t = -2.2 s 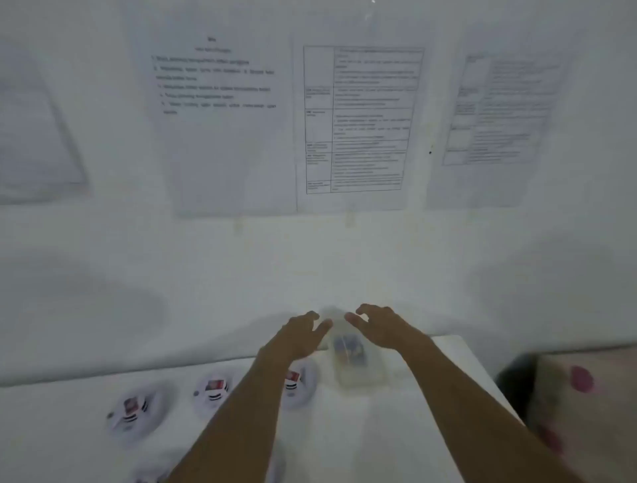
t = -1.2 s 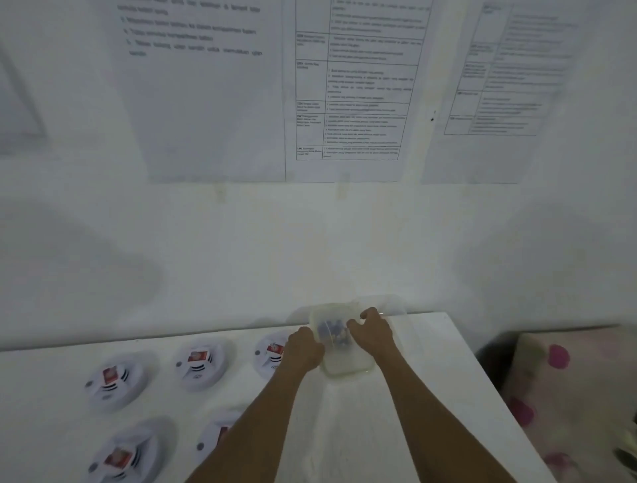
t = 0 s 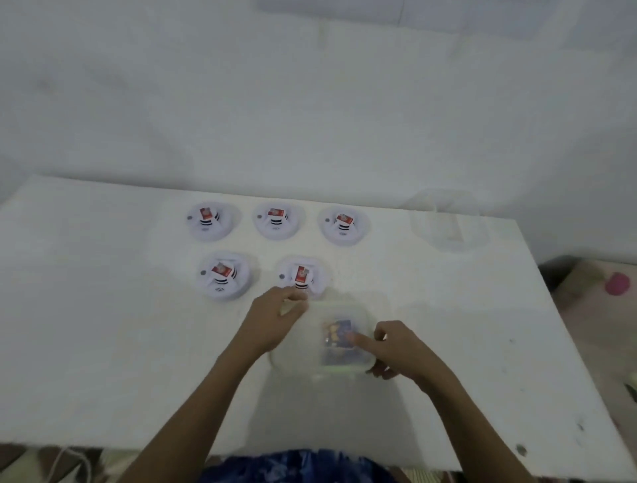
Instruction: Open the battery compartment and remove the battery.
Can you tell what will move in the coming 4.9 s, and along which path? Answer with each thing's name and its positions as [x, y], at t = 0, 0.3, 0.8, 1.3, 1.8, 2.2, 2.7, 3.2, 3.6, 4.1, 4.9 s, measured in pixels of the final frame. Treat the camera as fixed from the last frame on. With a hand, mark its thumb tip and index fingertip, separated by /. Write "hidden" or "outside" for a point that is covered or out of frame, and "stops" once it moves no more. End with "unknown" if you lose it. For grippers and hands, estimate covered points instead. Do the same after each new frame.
clear plastic battery box: [322, 341] [314, 342] [312, 344] [312, 344] [311, 347] [306, 354] [304, 357] [305, 357] [304, 359] [304, 364] [304, 364]
clear lid with green rim: [322, 336] [315, 338] [313, 341] [313, 341] [312, 343] [308, 351] [306, 353] [306, 353] [306, 354] [313, 322] [316, 345]
left hand: [305, 302]/[307, 297] [278, 317]/[275, 322] [278, 318]/[277, 322] [278, 318]/[272, 319] [271, 312]/[267, 326] [280, 335]/[282, 326] [277, 342]/[282, 327] [279, 346]/[286, 347] [279, 344]/[282, 341] [256, 318]/[266, 315] [262, 338]/[264, 332]
right hand: [347, 334]/[374, 350] [340, 337]/[368, 350] [349, 337]/[352, 350] [348, 336]/[344, 333] [342, 341]/[347, 305] [331, 349]/[335, 351] [333, 348]/[332, 360] [332, 347]/[321, 350] [332, 345]/[333, 352] [370, 325]/[359, 330] [352, 356]/[352, 328]

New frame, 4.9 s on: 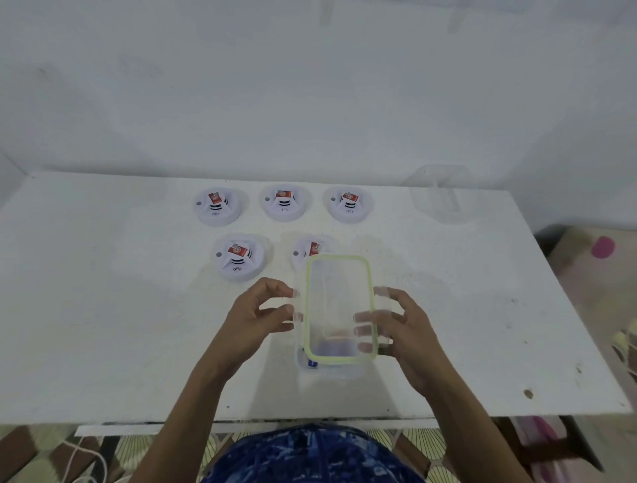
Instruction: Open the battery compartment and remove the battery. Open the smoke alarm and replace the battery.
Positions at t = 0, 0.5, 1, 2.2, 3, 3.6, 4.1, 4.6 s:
clear plastic battery box: [329, 329] [324, 326] [385, 288] [412, 193] stops
clear lid with green rim: [339, 309] [350, 311] [430, 280] [498, 203] stops
left hand: [290, 305]/[291, 299] [310, 322]/[308, 309] [362, 288]/[363, 291] [391, 191]/[381, 189] [401, 184]/[391, 178] [336, 221]/[331, 214] [315, 250]/[304, 241] [310, 227]/[301, 219]
right hand: [375, 316]/[373, 291] [383, 315]/[377, 293] [465, 287]/[461, 264] [514, 206]/[520, 198] [524, 187]/[527, 181] [402, 219]/[396, 216] [340, 260]/[333, 262] [339, 240]/[336, 228]

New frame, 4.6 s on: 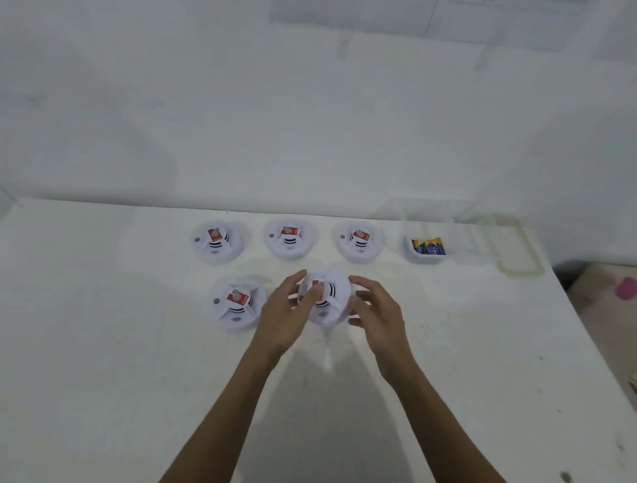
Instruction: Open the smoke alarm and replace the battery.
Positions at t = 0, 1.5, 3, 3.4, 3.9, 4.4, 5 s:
white round smoke alarm: [324, 296] [303, 301] [290, 298] [290, 302] [290, 303] [294, 304] [296, 301]
white alarm mounting plate: hidden [309, 301] [367, 300] [371, 329] [370, 332] [375, 336] [381, 341]
left hand: [320, 282]/[309, 267] [280, 279]/[317, 277] [276, 276]/[314, 277] [279, 278]/[315, 278] [281, 280]/[316, 279] [270, 283]/[305, 275] [266, 274]/[303, 268]
right hand: [352, 295]/[348, 280] [281, 313]/[325, 267] [373, 293]/[366, 295] [373, 325]/[378, 331] [370, 316]/[375, 315] [305, 299]/[312, 290] [307, 285]/[317, 283]

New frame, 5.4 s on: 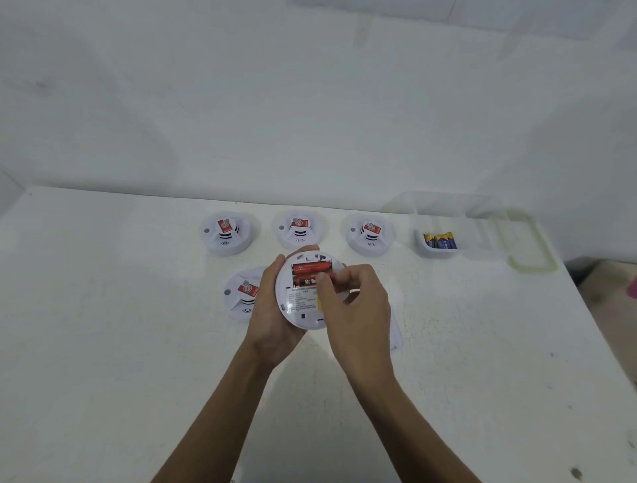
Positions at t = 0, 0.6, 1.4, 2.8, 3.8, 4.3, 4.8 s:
white round smoke alarm: [311, 290] [310, 291] [316, 307] [387, 295] [416, 289] [409, 288] [402, 290]
red AA battery: [310, 279] [344, 266] hidden [466, 250] [483, 250] stops
red AA battery: [312, 267] [310, 268] [310, 285] [469, 256] [485, 248] [485, 248] hidden
left hand: [280, 265]/[318, 260] [279, 264]/[318, 254] [294, 267]/[319, 279] [366, 267]/[408, 270] [406, 266]/[427, 265] [400, 265]/[421, 266] [393, 268]/[417, 268]
right hand: [321, 269]/[334, 271] [331, 271]/[328, 262] [311, 281]/[295, 277] [467, 243]/[457, 242] [485, 240]/[468, 238] [469, 216]/[458, 213] [454, 238]/[438, 238]

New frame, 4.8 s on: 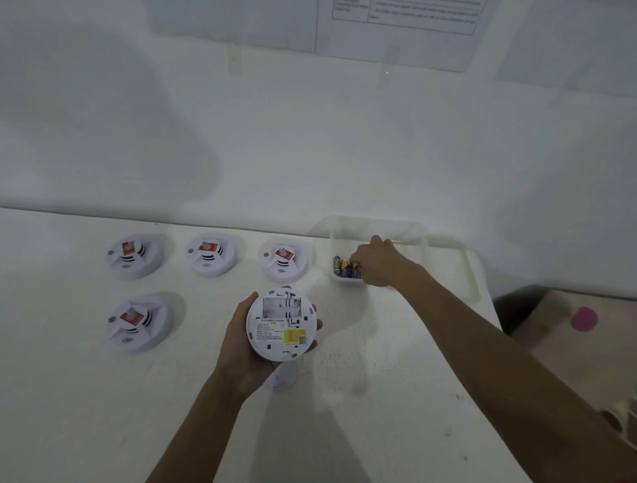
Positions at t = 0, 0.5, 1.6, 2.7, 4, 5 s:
white round smoke alarm: [282, 324] [278, 322] [234, 316] [170, 323] [169, 325] [142, 320]
blue and yellow AA battery: hidden [356, 270] [274, 270] [171, 301] [166, 301] [147, 298]
blue and yellow AA battery: hidden [363, 272] [284, 278] hidden hidden [177, 281]
left hand: [271, 300]/[305, 300] [266, 304]/[304, 306] [218, 290]/[251, 287] [160, 292]/[168, 297] [158, 290]/[175, 294] [119, 294]/[180, 287]
right hand: [368, 266]/[356, 265] [363, 265]/[359, 264] [288, 266]/[281, 259] [180, 311]/[164, 293] [176, 307]/[159, 295] [158, 285]/[172, 279]

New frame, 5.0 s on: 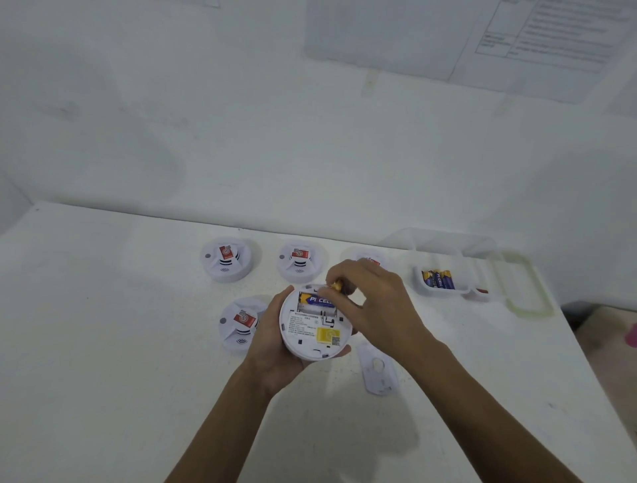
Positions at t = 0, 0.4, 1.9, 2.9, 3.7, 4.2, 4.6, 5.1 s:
white alarm mounting plate: [377, 367] [377, 367] [377, 367] [375, 356] [377, 319] [321, 323] [318, 326] [315, 323]
blue and yellow AA battery: [337, 286] [328, 302] [312, 303] [310, 318] [311, 318] hidden hidden hidden
left hand: [307, 297]/[335, 292] [301, 305]/[327, 293] [289, 308]/[313, 299] [303, 302]/[334, 302] [300, 301]/[333, 302] [298, 301]/[321, 300] [289, 302]/[319, 300] [285, 301]/[316, 297]
right hand: [321, 289]/[330, 284] [329, 291]/[334, 291] [316, 316]/[330, 304] [361, 356]/[390, 351] [379, 308]/[378, 315] [299, 337]/[327, 317] [294, 334]/[322, 312] [296, 328]/[320, 309]

